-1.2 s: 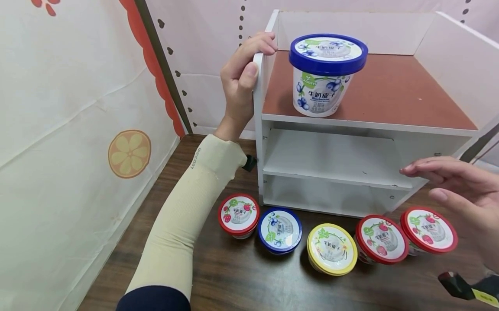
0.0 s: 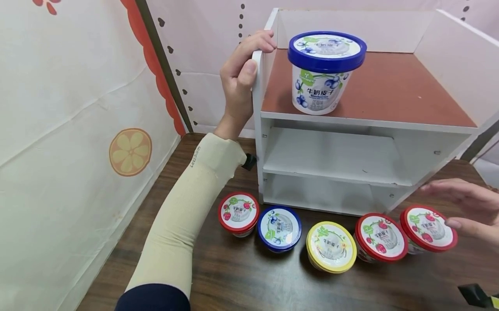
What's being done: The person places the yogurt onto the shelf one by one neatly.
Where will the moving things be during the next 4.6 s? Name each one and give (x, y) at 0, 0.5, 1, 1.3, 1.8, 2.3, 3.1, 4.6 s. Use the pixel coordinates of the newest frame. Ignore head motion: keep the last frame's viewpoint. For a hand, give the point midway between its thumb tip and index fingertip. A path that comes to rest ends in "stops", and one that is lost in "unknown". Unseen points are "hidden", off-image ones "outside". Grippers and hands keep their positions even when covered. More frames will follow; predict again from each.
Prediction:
strawberry yogurt cup with red lid: (426, 231) (426, 231) (426, 231) (426, 231) (426, 231) (426, 231) (427, 231) (437, 214)
right hand: (422, 201) (432, 205) (432, 206) (432, 209) (422, 216) (418, 221) (419, 230) (430, 213)

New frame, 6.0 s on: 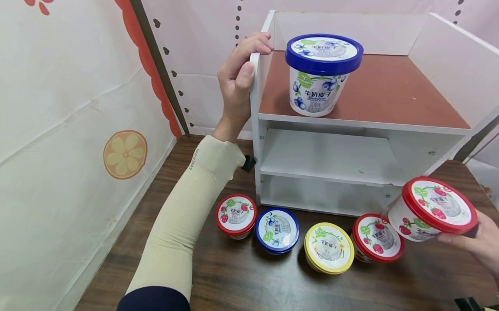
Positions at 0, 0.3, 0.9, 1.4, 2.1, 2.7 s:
strawberry yogurt cup with red lid: (433, 210) (431, 210) (432, 208) (429, 203) (425, 199) (427, 189)
right hand: (423, 210) (420, 211) (420, 209) (420, 204) (413, 201) (414, 191)

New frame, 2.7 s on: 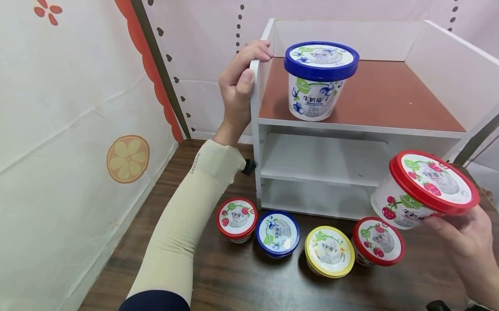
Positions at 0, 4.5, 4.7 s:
strawberry yogurt cup with red lid: (425, 191) (449, 110) (448, 108)
right hand: (412, 193) (444, 119) unknown

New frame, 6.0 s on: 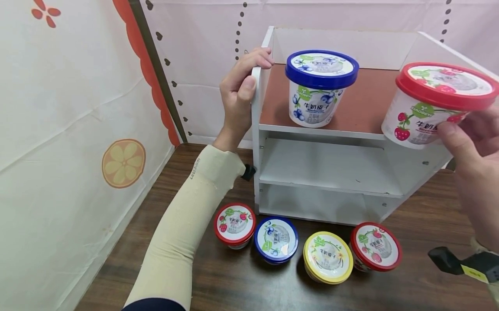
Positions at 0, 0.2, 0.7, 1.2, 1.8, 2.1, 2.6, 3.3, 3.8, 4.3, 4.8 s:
strawberry yogurt cup with red lid: (437, 105) (436, 103) (434, 99) (429, 96) stops
right hand: (434, 112) (431, 111) (430, 108) (425, 102) (445, 126) (448, 139) (422, 177) (381, 209) (383, 220) (375, 241) (365, 242)

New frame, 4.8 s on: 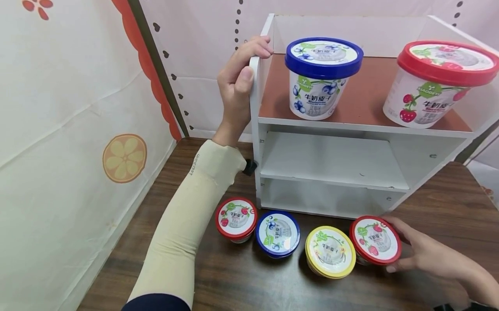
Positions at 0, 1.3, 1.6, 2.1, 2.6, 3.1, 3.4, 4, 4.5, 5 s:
strawberry yogurt cup with red lid: (374, 243) (367, 238) (369, 237) (371, 230) (373, 224) (373, 217) (368, 212) (376, 200) (372, 187) (359, 173)
right hand: (369, 238) (362, 237) (363, 236) (365, 230) (369, 224) (370, 217) (367, 211) (374, 202) (369, 192) (359, 179)

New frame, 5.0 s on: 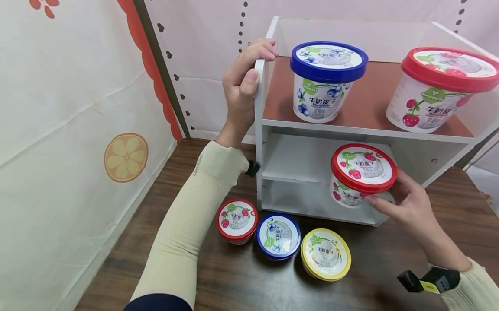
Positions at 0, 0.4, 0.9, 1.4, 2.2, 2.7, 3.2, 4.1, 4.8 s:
strawberry yogurt cup with red lid: (361, 176) (352, 168) (342, 161) (331, 159) (315, 154) (306, 153) stops
right hand: (361, 182) (352, 174) (340, 167) (329, 163) (315, 157) (307, 155) (327, 164) (331, 239) (319, 257)

